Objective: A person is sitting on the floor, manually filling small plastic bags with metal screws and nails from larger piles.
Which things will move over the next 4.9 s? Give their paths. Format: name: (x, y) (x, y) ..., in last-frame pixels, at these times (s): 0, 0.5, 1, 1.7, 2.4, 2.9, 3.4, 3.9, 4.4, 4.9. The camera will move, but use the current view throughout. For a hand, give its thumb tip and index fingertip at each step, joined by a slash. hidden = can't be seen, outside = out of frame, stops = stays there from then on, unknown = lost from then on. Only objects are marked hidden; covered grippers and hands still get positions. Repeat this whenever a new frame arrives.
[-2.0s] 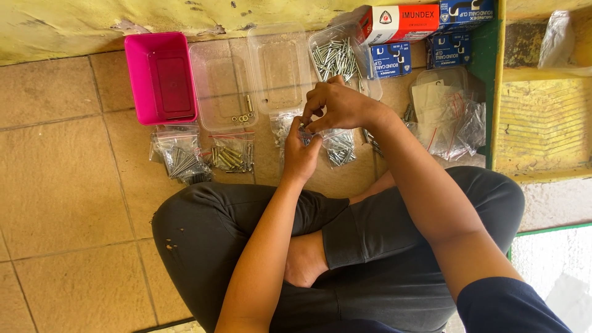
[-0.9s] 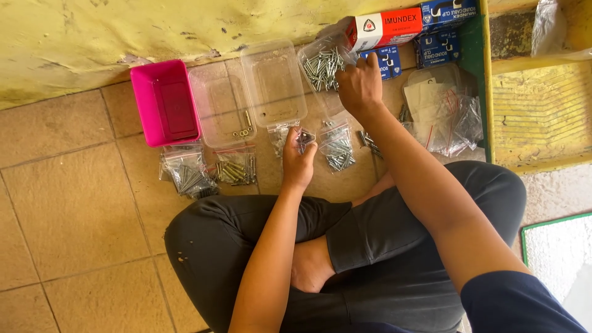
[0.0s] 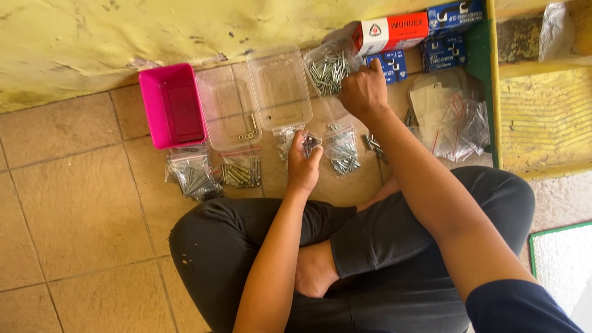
right hand: (350, 86)/(352, 92) (315, 113)/(311, 110) (310, 150)/(303, 142) (336, 95)/(350, 92) (340, 101)/(357, 102) (333, 147)/(340, 142) (345, 91)/(351, 90) (352, 106)/(357, 109) (357, 101)/(362, 107) (349, 104)/(357, 101)

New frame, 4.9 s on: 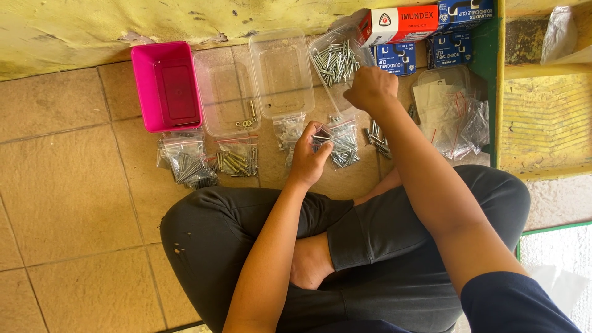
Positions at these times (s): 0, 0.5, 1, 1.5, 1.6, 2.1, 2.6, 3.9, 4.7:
left hand: (334, 146)/(333, 137) (328, 143)/(324, 136) (326, 140)/(324, 134) (325, 141)/(326, 135) (325, 141)/(325, 136) (326, 142)/(326, 137) (327, 142)/(326, 138) (334, 151)/(336, 135) (317, 141)/(320, 134)
right hand: (353, 93)/(362, 91) (320, 138)/(315, 136) (366, 72)/(365, 65) (372, 71)/(367, 60) (370, 73)/(363, 63) (357, 70)/(362, 73) (353, 75)/(359, 79) (332, 140)/(336, 140) (338, 72)/(358, 77)

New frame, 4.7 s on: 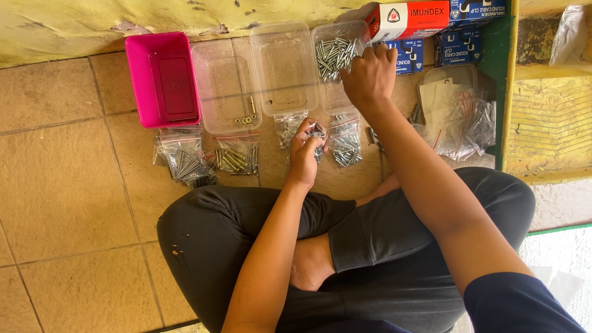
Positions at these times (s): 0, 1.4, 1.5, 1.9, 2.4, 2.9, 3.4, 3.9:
small zip bag of nails: (317, 138) (318, 137) (317, 137) (317, 131) (320, 136) (323, 134) (346, 144) (361, 180)
left hand: (320, 140)/(324, 133) (319, 139)/(326, 132) (318, 138)/(325, 131) (321, 136)/(325, 128) (339, 136)/(332, 130) (331, 144)/(337, 128) (353, 149)/(358, 140) (366, 178)/(373, 174)
right hand: (342, 67)/(362, 72) (351, 69)/(360, 74) (352, 67)/(359, 77) (337, 102)/(338, 97) (327, 138)/(331, 131) (326, 132)/(320, 132) (353, 145)/(355, 141) (370, 181)/(371, 182)

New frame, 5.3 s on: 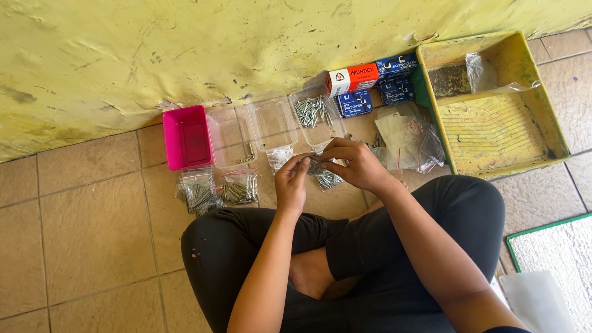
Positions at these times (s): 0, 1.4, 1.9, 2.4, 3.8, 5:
small zip bag of nails: (315, 166) (308, 149) (298, 137) (298, 133) (306, 137) (310, 134)
left hand: (308, 161)/(313, 155) (304, 155)/(302, 154) (293, 151)/(292, 151) (296, 153)/(294, 154) (308, 175)/(309, 167) (313, 176)/(325, 169)
right hand: (323, 166)/(320, 163) (326, 150)/(326, 148) (316, 146)/(317, 144) (317, 151)/(318, 150) (344, 154)/(340, 158) (376, 158)/(374, 153)

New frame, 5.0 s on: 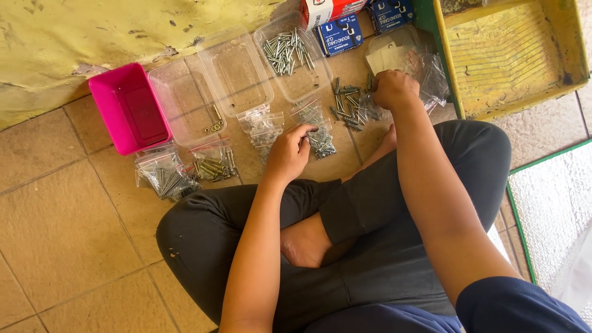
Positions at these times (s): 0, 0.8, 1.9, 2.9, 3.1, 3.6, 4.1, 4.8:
small clear zip bag with red strip: (375, 104) (318, 115) (293, 120) (282, 124) (277, 122) (289, 129) (292, 130) (283, 129)
left hand: (304, 141)/(318, 131) (323, 137)/(308, 118) (298, 121)/(299, 132) (280, 116)/(287, 124) (289, 119)/(274, 106) (296, 137)/(284, 112) (301, 138)/(287, 120) (303, 132)/(278, 119)
right hand: (377, 97)/(375, 91) (321, 93)/(318, 83) (296, 118)/(297, 100) (295, 110)/(288, 117) (292, 111)/(284, 114) (291, 136)/(284, 129) (296, 138)/(289, 126) (307, 102)/(300, 88)

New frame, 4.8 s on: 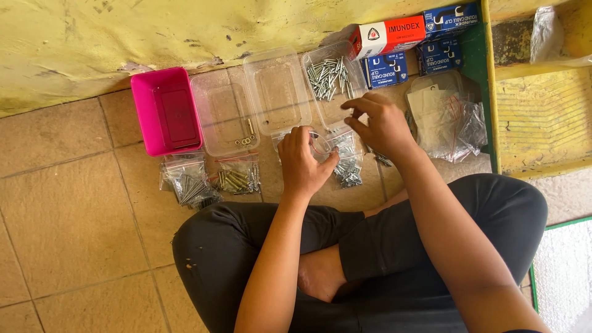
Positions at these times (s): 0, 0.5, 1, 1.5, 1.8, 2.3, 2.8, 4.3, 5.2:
small clear zip bag with red strip: (320, 146) (317, 143) (317, 141) (318, 144) (323, 146) (324, 150) (318, 143) (337, 144) (337, 148)
left hand: (338, 152)/(317, 136) (336, 148)/(315, 135) (333, 145)/(316, 134) (338, 149)/(318, 138) (336, 158)/(323, 141) (336, 157)/(324, 142) (330, 150)/(318, 136) (341, 155)/(332, 135) (343, 153)/(336, 139)
right hand: (346, 123)/(343, 109) (338, 78)/(336, 81) (335, 81)/(337, 78) (341, 95)/(342, 89) (344, 118)/(345, 115) (326, 148)/(326, 140) (344, 102)/(344, 96) (341, 146)/(357, 144) (334, 151)/(345, 149)

